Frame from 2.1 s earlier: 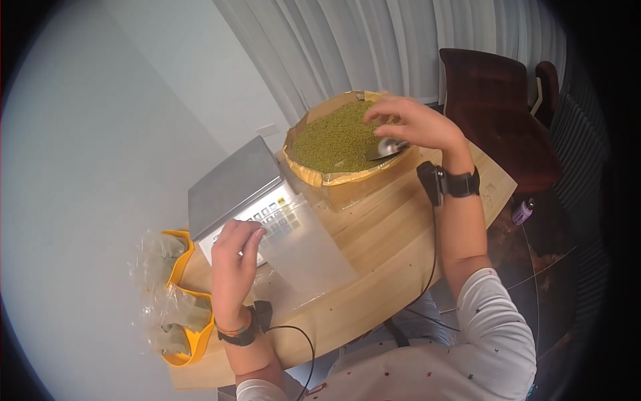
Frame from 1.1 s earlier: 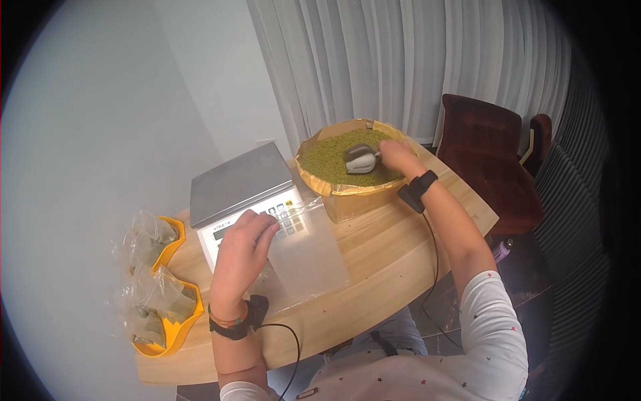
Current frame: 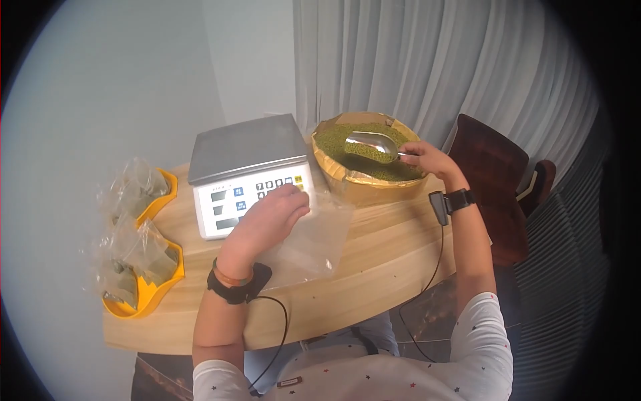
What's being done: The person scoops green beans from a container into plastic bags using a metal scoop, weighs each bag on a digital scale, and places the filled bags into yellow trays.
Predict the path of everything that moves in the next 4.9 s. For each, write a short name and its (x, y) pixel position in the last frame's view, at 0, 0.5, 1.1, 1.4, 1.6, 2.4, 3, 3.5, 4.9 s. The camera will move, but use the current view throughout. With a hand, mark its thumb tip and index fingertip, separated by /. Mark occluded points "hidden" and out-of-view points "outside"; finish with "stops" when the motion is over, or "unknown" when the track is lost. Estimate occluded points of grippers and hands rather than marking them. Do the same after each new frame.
metal scoop: (376, 148) (348, 184) (394, 142) (398, 165) (387, 169) (381, 152) (357, 174) (339, 188) (366, 146)
right hand: (400, 160)/(396, 159) (380, 178)/(373, 172) (424, 143)/(417, 137) (419, 165)/(413, 157) (407, 172)/(401, 165) (401, 163)/(397, 162) (391, 172)/(381, 167) (378, 174)/(368, 167) (390, 162)/(383, 157)

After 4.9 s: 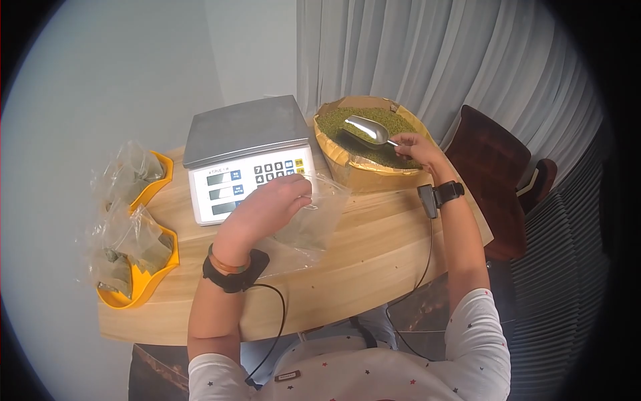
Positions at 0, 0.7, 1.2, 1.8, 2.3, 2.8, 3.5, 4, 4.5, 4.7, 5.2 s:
metal scoop: (371, 131) (352, 165) (357, 150) (371, 145) (367, 137) (379, 132) (343, 180) (388, 127) (368, 155) (368, 142) (378, 133)
left hand: (308, 201)/(304, 195) (308, 203)/(303, 198) (307, 204)/(302, 199) (307, 204)/(302, 201) (306, 205)/(302, 202) (308, 205)/(305, 201) (310, 207)/(308, 202) (309, 214)/(304, 206) (308, 215)/(303, 207) (308, 212)/(304, 205) (310, 209)/(305, 204)
right hand: (395, 149)/(388, 143) (394, 164)/(381, 154) (403, 152)/(391, 139) (402, 156)/(386, 143) (391, 155)/(382, 148) (406, 149)/(400, 140) (385, 171)/(373, 162) (417, 135)/(408, 124) (392, 161)/(383, 155) (394, 155)/(386, 149) (407, 149)/(399, 141)

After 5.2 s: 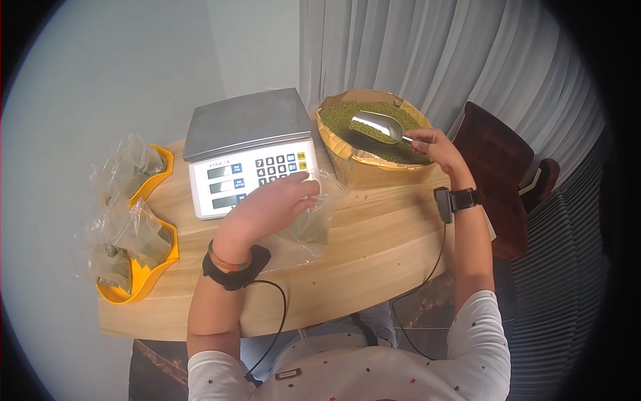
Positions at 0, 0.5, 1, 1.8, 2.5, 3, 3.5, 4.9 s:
metal scoop: (382, 127) (356, 163) (370, 137) (413, 158) (422, 159) stops
clear plastic zip bag: (312, 216) (312, 220) (312, 218) (297, 215) (233, 113) (231, 108) stops
clear plastic zip bag: (290, 253) (290, 253) (290, 253) (290, 253) (290, 253) (290, 253) (285, 250) (305, 287)
left hand: (312, 203)/(307, 198) (313, 204)/(308, 198) (311, 205)/(309, 201) (307, 184)/(300, 181) (223, 56)/(217, 56) (215, 78)/(211, 72) (240, 162)/(235, 158) (265, 247)/(262, 244)
right hand: (411, 144)/(403, 136) (397, 161)/(383, 152) (418, 137)/(403, 128) (425, 161)/(421, 154) (295, 247)/(289, 233) (289, 249)/(285, 231) (288, 239)/(288, 231) (343, 155)/(339, 143)

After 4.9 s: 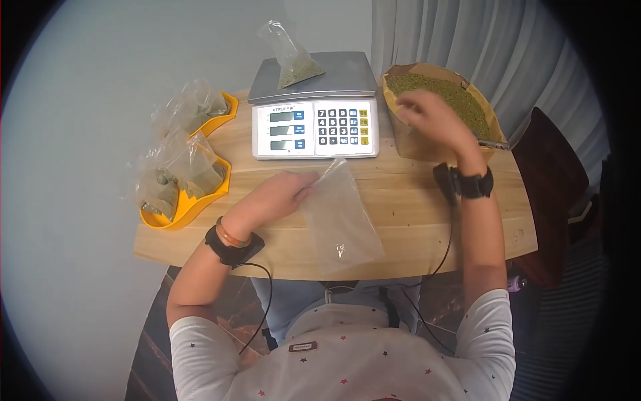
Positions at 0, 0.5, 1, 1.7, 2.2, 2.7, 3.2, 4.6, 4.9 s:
metal scoop: (489, 143) (489, 143) (489, 143) (489, 143) (489, 143) (489, 143) (489, 143) (485, 123) (487, 126)
clear plastic zip bag: (292, 57) (292, 57) (292, 60) (135, 147) (161, 189) (162, 196) stops
clear plastic zip bag: (340, 214) (389, 155) (373, 163) (368, 172) (378, 174) (428, 146) (515, 127) (420, 143) (412, 153)
left hand: (313, 190)/(311, 187) (319, 116)/(313, 100) (302, 51)/(292, 64) (125, 147)/(133, 149) (165, 190)/(165, 201) (170, 151)/(154, 136) (390, 150)/(392, 139) (372, 151)/(367, 148) (376, 155)/(371, 152)
right hand: (403, 115)/(401, 104) (374, 148)/(376, 142) (415, 153)/(414, 143) (410, 156)/(407, 146) (406, 168)/(404, 163) (403, 164)/(405, 161) (413, 144)/(402, 140) (495, 136)/(498, 133) (497, 139)/(500, 139)

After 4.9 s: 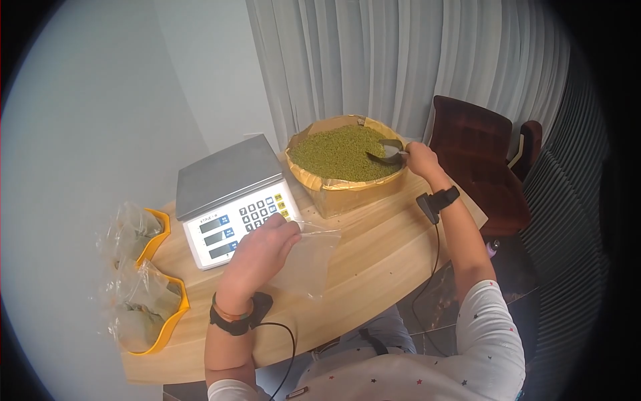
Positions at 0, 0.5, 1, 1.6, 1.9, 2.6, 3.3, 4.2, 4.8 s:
metal scoop: (391, 151) (387, 147) (355, 177) (339, 208) (387, 148) (385, 155) (378, 142) (328, 214) (386, 147)
right hand: (405, 157)/(408, 155) (407, 158)/(409, 157) (387, 176)/(384, 173) (378, 191)/(368, 183) (414, 149)/(413, 144) (400, 156)/(401, 151) (404, 150)/(404, 145) (364, 201)/(354, 192) (406, 144)/(405, 139)

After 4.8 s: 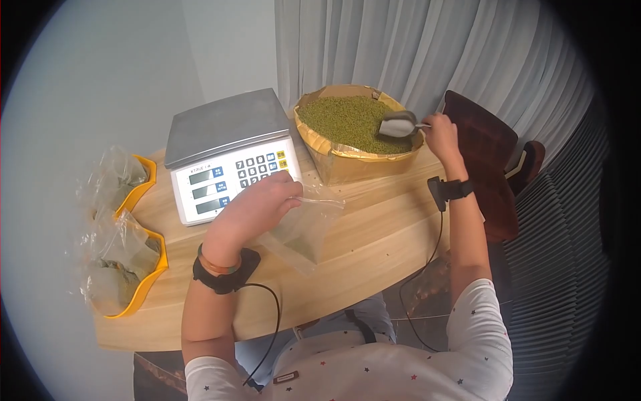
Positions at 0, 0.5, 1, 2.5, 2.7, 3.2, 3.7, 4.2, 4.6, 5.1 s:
metal scoop: (401, 125) (382, 129) (379, 117) (399, 119) (379, 133) (359, 133) (370, 118) (351, 150) (331, 178) (365, 116)
right hand: (423, 127)/(423, 122) (399, 133)/(400, 132) (404, 130)/(404, 126) (424, 123)/(421, 120) (406, 132)/(402, 126) (382, 139)/(377, 135) (400, 131)/(393, 126) (397, 149)/(386, 143) (383, 160)/(369, 152) (395, 120)/(387, 114)

